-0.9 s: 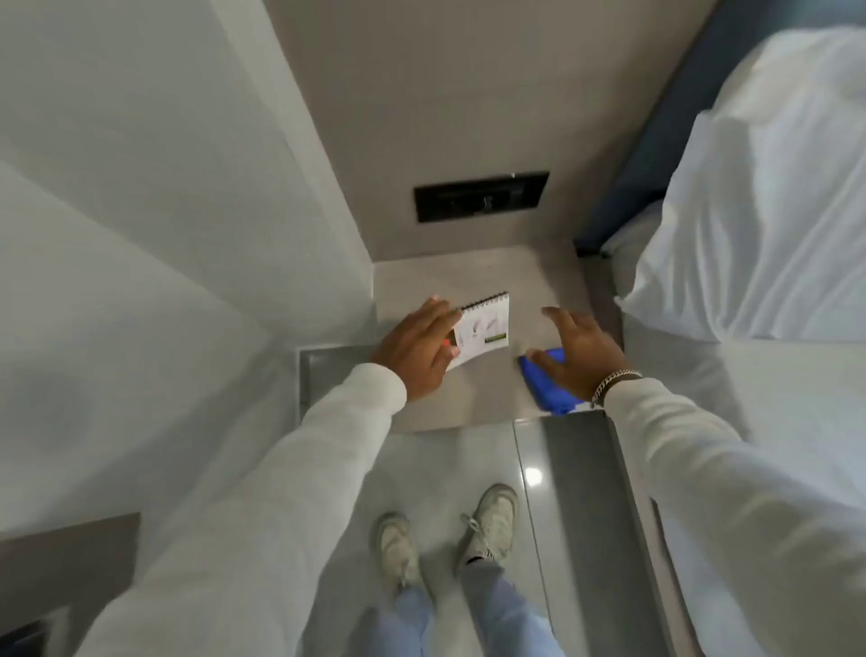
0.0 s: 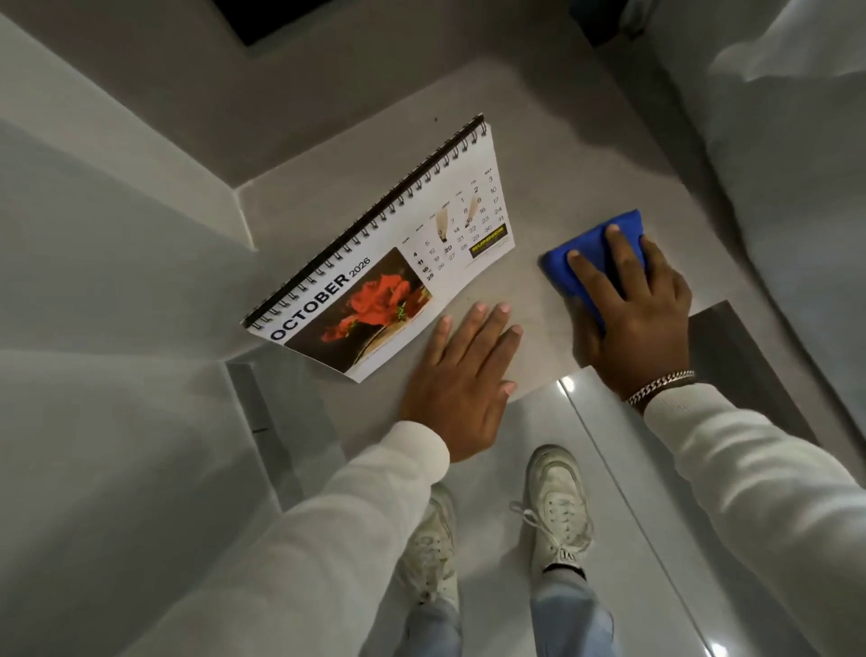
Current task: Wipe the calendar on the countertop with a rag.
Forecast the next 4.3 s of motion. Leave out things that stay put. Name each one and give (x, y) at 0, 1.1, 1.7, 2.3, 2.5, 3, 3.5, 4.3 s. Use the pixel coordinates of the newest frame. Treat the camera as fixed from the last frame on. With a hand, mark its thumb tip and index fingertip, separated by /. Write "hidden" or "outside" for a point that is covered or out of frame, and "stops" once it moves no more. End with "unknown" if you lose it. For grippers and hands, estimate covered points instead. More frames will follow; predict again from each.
blue folded rag: (599, 263) (485, 248) (494, 232) (490, 230) (434, 289) (467, 267) (498, 216) (604, 254)
left hand: (506, 381)/(507, 327) (430, 277)/(423, 149) (427, 256)/(424, 149) (427, 267)/(425, 146) (424, 268)/(423, 154) (428, 269)/(432, 142) (425, 271)/(426, 151) (413, 262)/(385, 155)
right hand: (572, 303)/(578, 253) (471, 253)/(516, 223) (461, 239)/(516, 206) (448, 244)/(504, 206) (388, 316)/(445, 274) (427, 288)/(479, 245) (459, 237)/(509, 189) (546, 311)/(577, 237)

